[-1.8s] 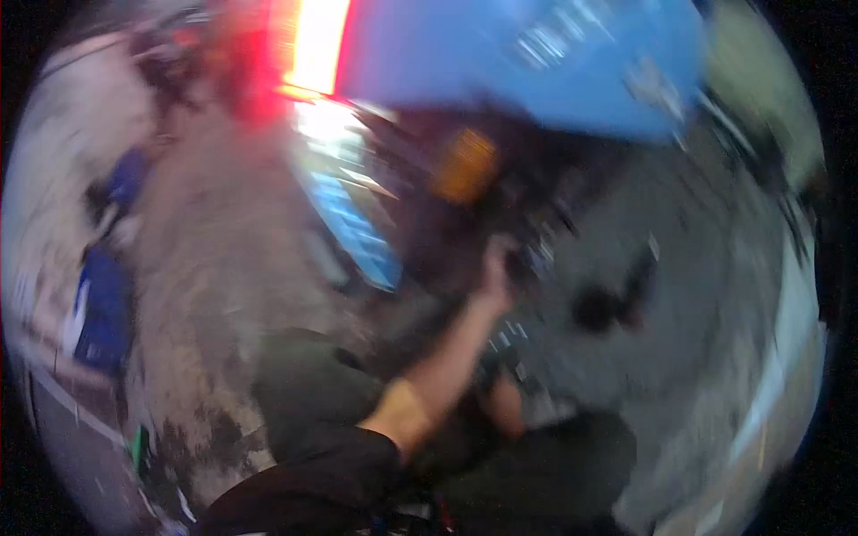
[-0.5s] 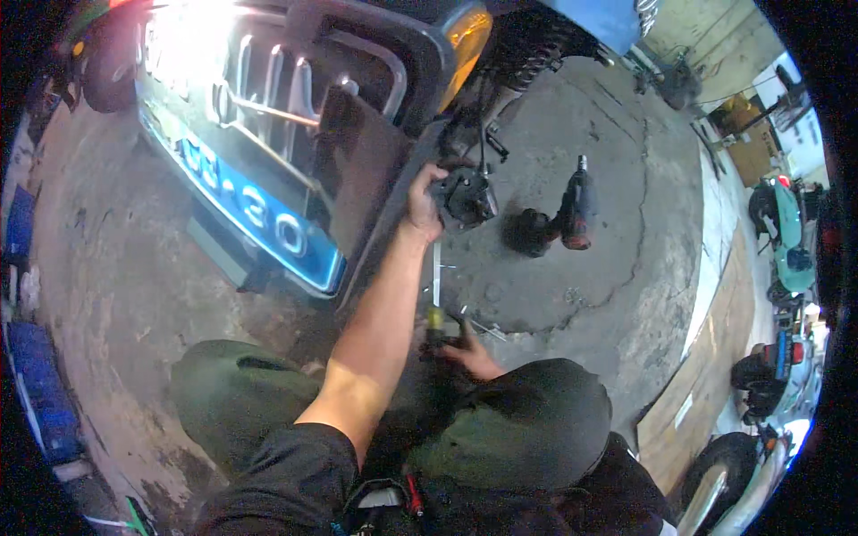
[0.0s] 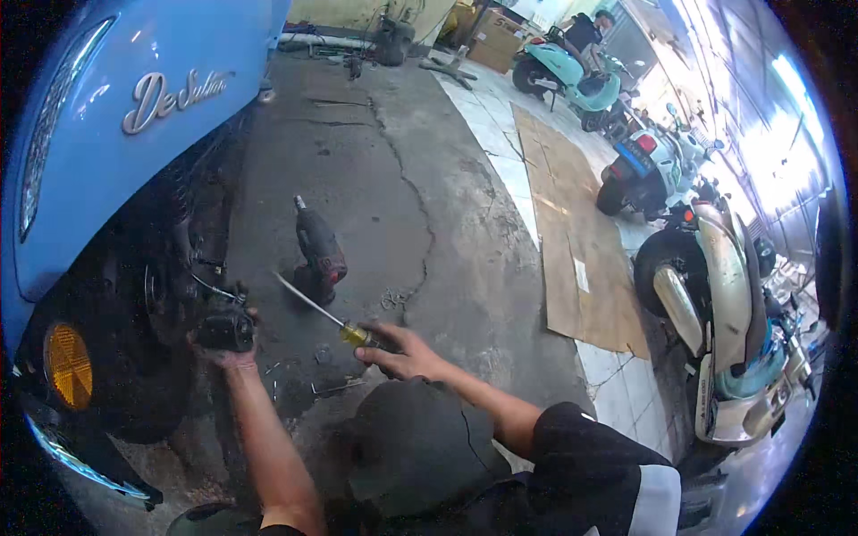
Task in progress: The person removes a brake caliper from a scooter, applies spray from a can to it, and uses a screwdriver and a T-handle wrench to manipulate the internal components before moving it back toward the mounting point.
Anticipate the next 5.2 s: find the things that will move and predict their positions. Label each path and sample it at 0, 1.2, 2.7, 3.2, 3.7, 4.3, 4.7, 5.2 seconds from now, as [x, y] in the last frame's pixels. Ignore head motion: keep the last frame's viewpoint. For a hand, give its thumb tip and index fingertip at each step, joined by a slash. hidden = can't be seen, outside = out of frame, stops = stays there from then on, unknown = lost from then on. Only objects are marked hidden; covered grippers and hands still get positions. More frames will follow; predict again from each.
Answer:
black brake caliper: [225, 330] [219, 311] stops
yellow and black screwdriver: [341, 324] [307, 276] [293, 318] [280, 310] [235, 257] [325, 269] [275, 196] [299, 245]
left hand: [188, 326]/[206, 282] [197, 292]/[208, 277] stops
right hand: [360, 352]/[359, 333] [325, 302]/[319, 304] [316, 331]/[303, 303] [301, 322]/[290, 294] [250, 239]/[246, 233] [343, 302]/[330, 292] [256, 195]/[261, 198] [283, 254]/[286, 246]

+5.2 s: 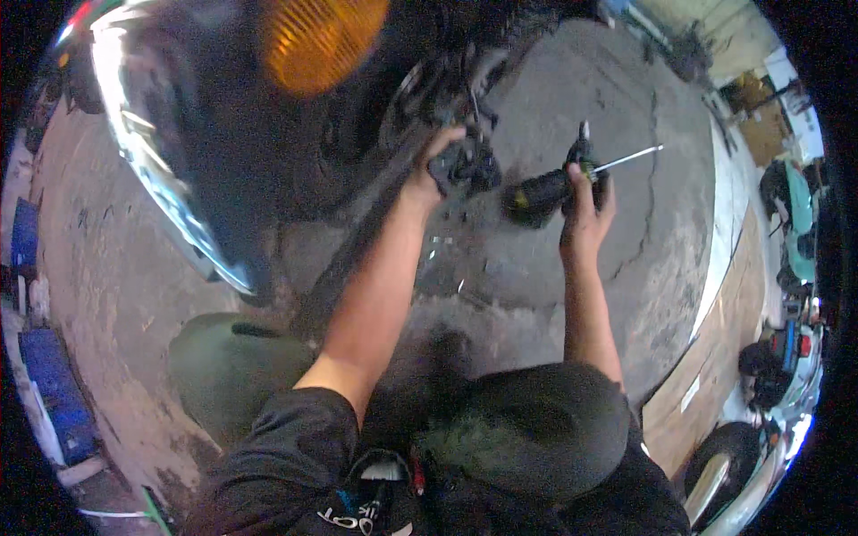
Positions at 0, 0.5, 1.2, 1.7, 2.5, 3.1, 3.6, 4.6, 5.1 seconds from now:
yellow and black screwdriver: [587, 174] [504, 285] [511, 279] [520, 273] stops
left hand: [455, 128]/[481, 132] [441, 121]/[477, 125] [441, 241]/[441, 242] [205, 416]/[204, 400] [61, 340]/[66, 350] [72, 73]/[78, 87] [86, 38]/[85, 46] unknown
right hand: [575, 170]/[576, 164] [506, 305]/[516, 289] [554, 224]/[547, 210] [515, 386]/[523, 356] unknown

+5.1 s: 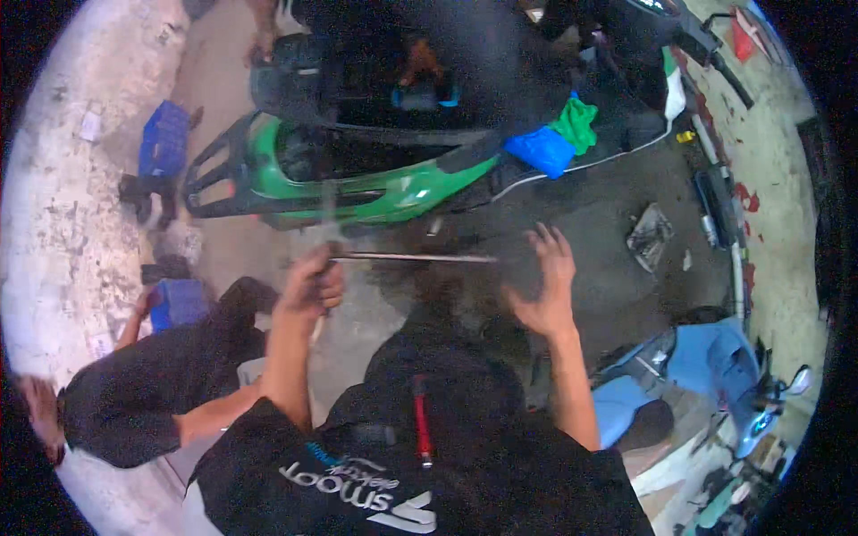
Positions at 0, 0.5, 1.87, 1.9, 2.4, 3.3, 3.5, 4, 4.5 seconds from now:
black brake caliper: hidden hidden hidden hidden hidden [507, 430] [503, 440] [508, 461] [524, 461]
metal T-handle wrench: [395, 257] [449, 419] outside outside [485, 527] [504, 458] [507, 456] [513, 466] [524, 484]
left hand: [324, 250]/[341, 253] [459, 336]/[464, 317] unknown
right hand: [524, 272]/[545, 246] [439, 443]/[438, 450] outside outside outside [499, 472]/[497, 474] [498, 467]/[496, 470] [500, 474]/[497, 477] [512, 492]/[512, 492]

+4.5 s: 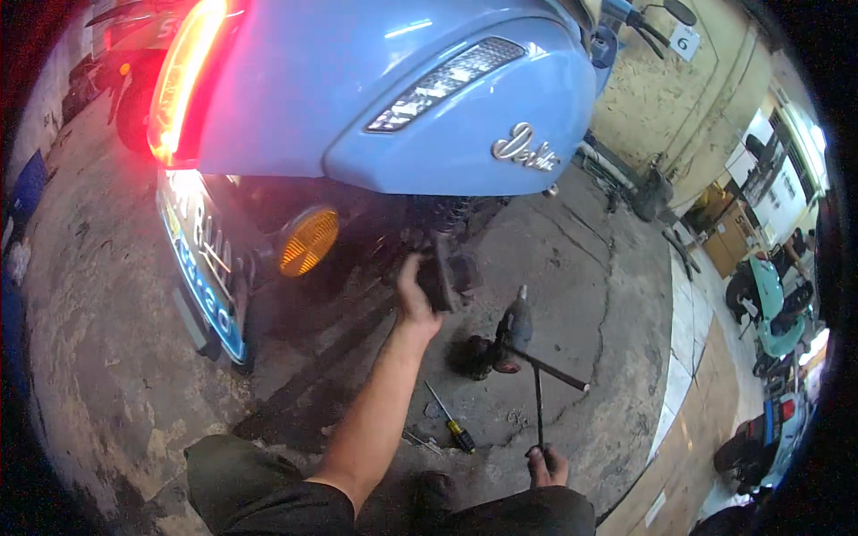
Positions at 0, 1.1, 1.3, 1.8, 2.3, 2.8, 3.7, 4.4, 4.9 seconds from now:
black brake caliper: [446, 279] [416, 316] [418, 327] [403, 337] [418, 316] [414, 318] [408, 325] [417, 320] [399, 321]
metal T-handle wrench: [539, 411] [484, 401] [488, 384] [463, 315] [465, 313] [488, 404] [485, 410] [536, 424] [468, 409]
left hand: [417, 252]/[440, 250] [441, 317]/[401, 292] [420, 315]/[428, 311] [395, 317]/[410, 310] [433, 323]/[429, 298] [416, 305]/[411, 304] [407, 298]/[404, 303] [414, 297]/[410, 308] [396, 297]/[392, 307]
right hand: [536, 451]/[534, 458] [476, 441]/[481, 447] [471, 428]/[472, 434] [421, 351]/[425, 355] [417, 349]/[422, 352] [485, 451]/[481, 448] [479, 448]/[470, 453] [479, 447]/[473, 452] [462, 449]/[455, 451]

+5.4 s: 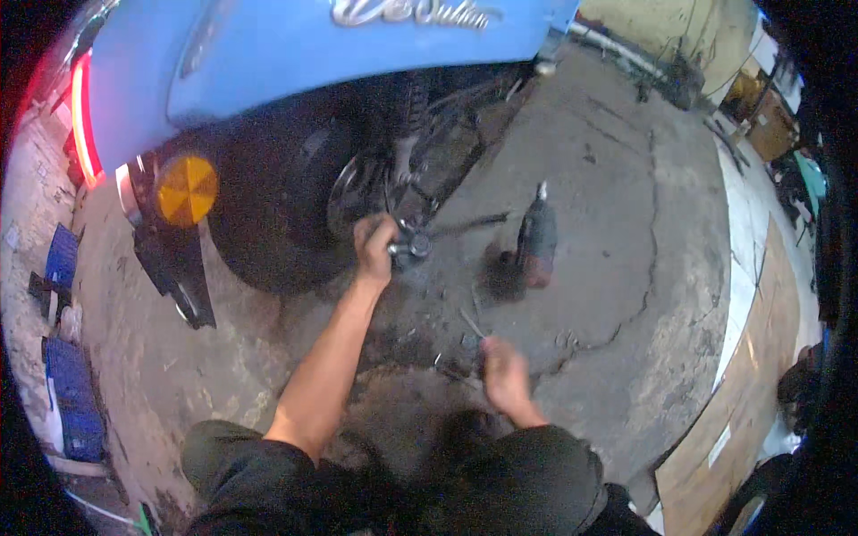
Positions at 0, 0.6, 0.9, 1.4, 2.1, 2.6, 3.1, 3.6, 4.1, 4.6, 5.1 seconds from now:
metal T-handle wrench: [476, 295] [547, 302] [528, 328] [510, 331] [524, 333] [529, 280] [499, 280] [530, 284] [475, 314] [539, 325] [481, 294]
left hand: [398, 224]/[397, 238] [394, 221]/[397, 234] [401, 219]/[405, 228] [399, 213]/[402, 229] [397, 215]/[402, 227] [426, 253]/[420, 227] [407, 249]/[402, 230] [408, 254]/[405, 234] [413, 246]/[405, 230] stops
right hand: [500, 345]/[492, 357] [508, 351]/[499, 365] [524, 371]/[509, 387] [504, 375]/[501, 376] [512, 376]/[508, 388] [523, 331]/[515, 353] [504, 331]/[495, 341] [503, 344]/[500, 359] [489, 360]/[488, 368] [496, 373]/[493, 379] [493, 347]/[493, 360]

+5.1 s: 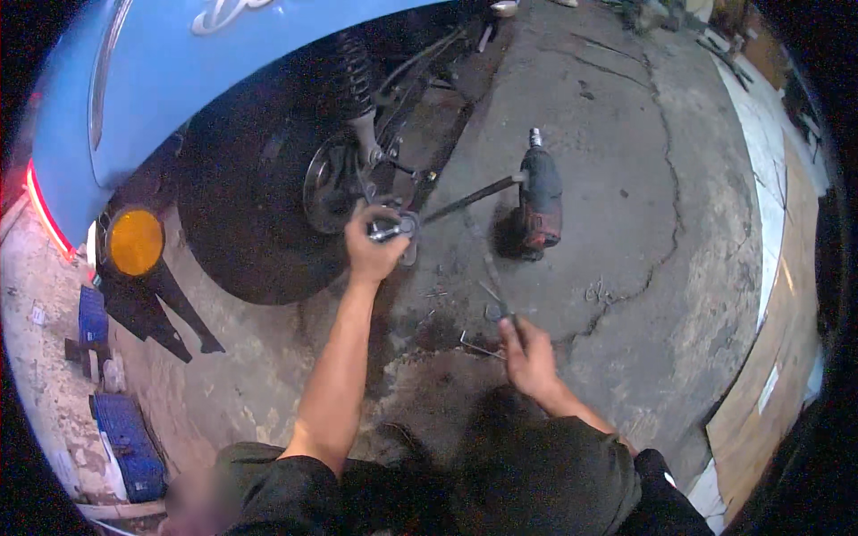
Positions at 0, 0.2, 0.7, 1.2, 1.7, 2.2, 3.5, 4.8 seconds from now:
metal T-handle wrench: [488, 265] [502, 252] [503, 242] [481, 266] [555, 230] [475, 258] [488, 282] [530, 239]
right hand: [509, 320]/[513, 334] [509, 309]/[512, 321] [502, 308]/[508, 318] [503, 316]/[506, 325] [520, 309]/[520, 322] [499, 298]/[507, 311] [511, 338]/[511, 351] [513, 311]/[510, 322]

